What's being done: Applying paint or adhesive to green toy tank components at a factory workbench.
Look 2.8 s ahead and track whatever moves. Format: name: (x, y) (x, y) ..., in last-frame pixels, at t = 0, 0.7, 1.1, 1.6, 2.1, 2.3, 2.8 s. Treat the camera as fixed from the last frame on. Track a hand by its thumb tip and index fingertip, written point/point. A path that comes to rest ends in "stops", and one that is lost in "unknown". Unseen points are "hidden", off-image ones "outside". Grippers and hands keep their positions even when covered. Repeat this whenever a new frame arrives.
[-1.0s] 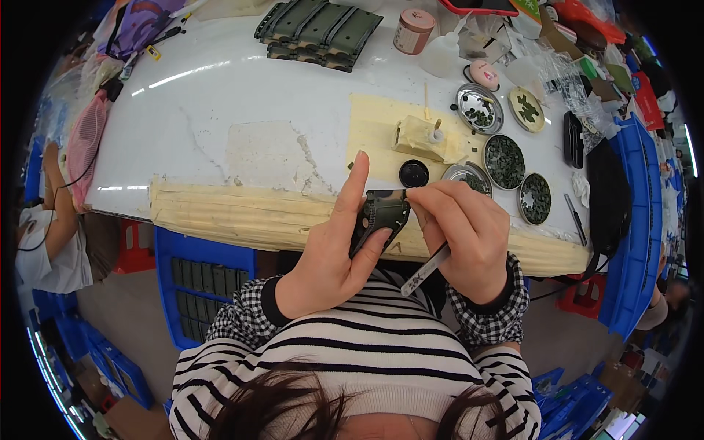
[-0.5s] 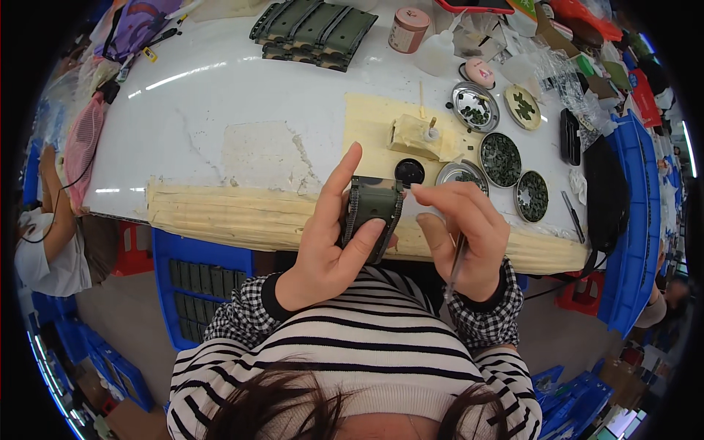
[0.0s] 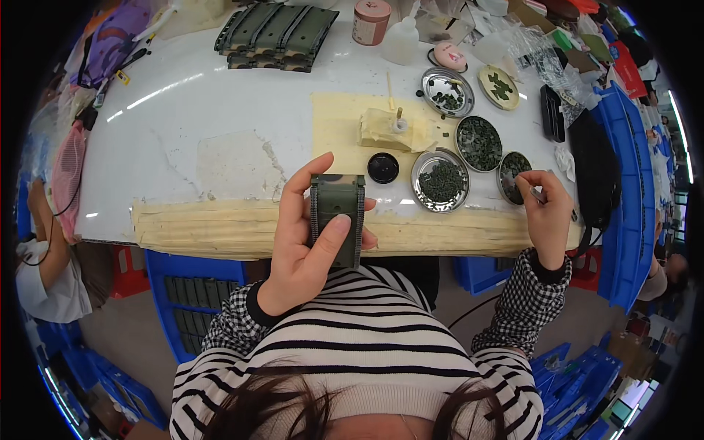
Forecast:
green camouflage toy tank hull: (337, 219) (327, 220) (327, 217) (323, 220) (320, 218) (327, 219) (343, 218)
metal tweezers: (538, 195) (534, 185) (540, 186) (533, 181) (553, 187) (557, 201) (426, 250)
left hand: (340, 217)/(325, 159) (332, 217)/(318, 161) (332, 214)/(317, 159) (326, 216)/(311, 160) (325, 214)/(308, 159) (332, 216)/(318, 160) (351, 230)/(344, 167)
right hand: (524, 181)/(527, 177) (523, 178)/(524, 169) (524, 178)/(526, 172) (516, 178)/(523, 173) (527, 175)/(531, 174) (525, 178)/(526, 169) (369, 205)/(372, 189)

